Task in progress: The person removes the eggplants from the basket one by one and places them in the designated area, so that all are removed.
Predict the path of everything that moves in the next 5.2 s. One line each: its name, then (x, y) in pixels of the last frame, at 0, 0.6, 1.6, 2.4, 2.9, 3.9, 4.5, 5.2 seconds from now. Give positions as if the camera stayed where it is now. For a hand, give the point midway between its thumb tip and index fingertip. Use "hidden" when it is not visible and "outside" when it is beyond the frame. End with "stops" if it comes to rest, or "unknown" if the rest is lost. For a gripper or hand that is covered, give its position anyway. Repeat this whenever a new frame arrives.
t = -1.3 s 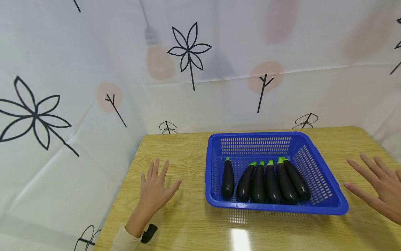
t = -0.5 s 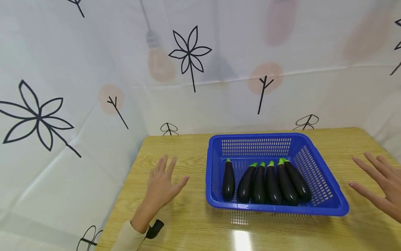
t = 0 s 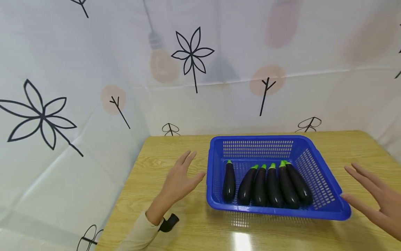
left hand: (206, 162) (225, 154) (259, 152) (281, 155) (293, 161) (306, 173) (308, 178) (316, 175)
right hand: (352, 180) (330, 188) (323, 186) stops

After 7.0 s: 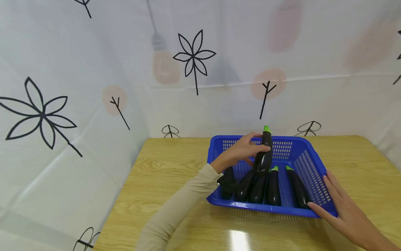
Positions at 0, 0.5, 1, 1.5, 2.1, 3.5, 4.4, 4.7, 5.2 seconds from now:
dark purple eggplant with green stem: (264, 152) (249, 149) (234, 145) (219, 143) (209, 142) (202, 145) (201, 149) (201, 151) (200, 153)
left hand: (273, 142) (257, 138) (241, 134) (226, 132) (215, 131) (207, 135) (206, 140) (206, 142) (206, 145)

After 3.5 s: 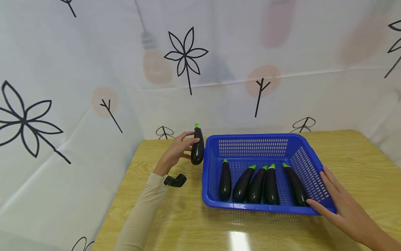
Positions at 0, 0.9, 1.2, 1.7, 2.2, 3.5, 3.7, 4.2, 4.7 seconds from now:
dark purple eggplant with green stem: (197, 146) (198, 149) (198, 151) (197, 154) (198, 157) (198, 166) stops
left hand: (202, 136) (201, 140) (201, 143) (201, 146) (202, 149) (204, 157) (202, 157) (200, 156) (201, 150)

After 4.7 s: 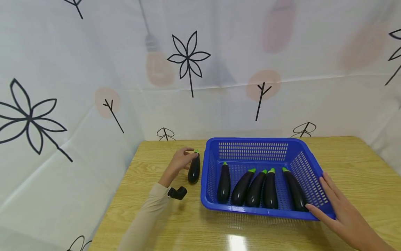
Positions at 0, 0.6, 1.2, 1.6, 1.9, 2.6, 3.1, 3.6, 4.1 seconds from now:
left hand: (201, 152) (209, 145) (223, 140) (235, 139) (244, 140) (262, 145) (269, 151) (278, 158) (287, 170)

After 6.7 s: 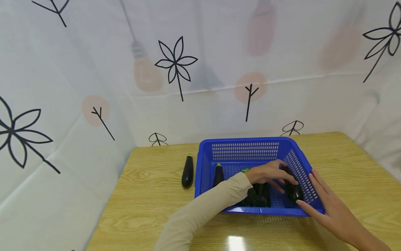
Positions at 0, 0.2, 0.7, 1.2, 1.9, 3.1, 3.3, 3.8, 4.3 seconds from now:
dark purple eggplant with green stem: (292, 185) (293, 184) (297, 180) (299, 174) (288, 168) (269, 164) (265, 163) (258, 161) (249, 160)
left hand: (299, 175) (301, 174) (306, 171) (307, 165) (297, 159) (275, 155) (272, 155) (264, 153) (256, 153)

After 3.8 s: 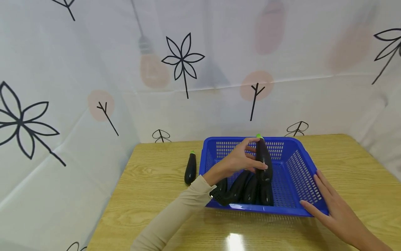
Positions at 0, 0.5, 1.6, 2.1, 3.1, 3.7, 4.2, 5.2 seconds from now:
dark purple eggplant with green stem: (263, 160) (254, 159) (240, 160) (231, 161) (216, 158) (207, 157) (199, 157) (191, 158)
left hand: (269, 152) (261, 152) (246, 153) (237, 153) (222, 150) (213, 148) (205, 149) (197, 150)

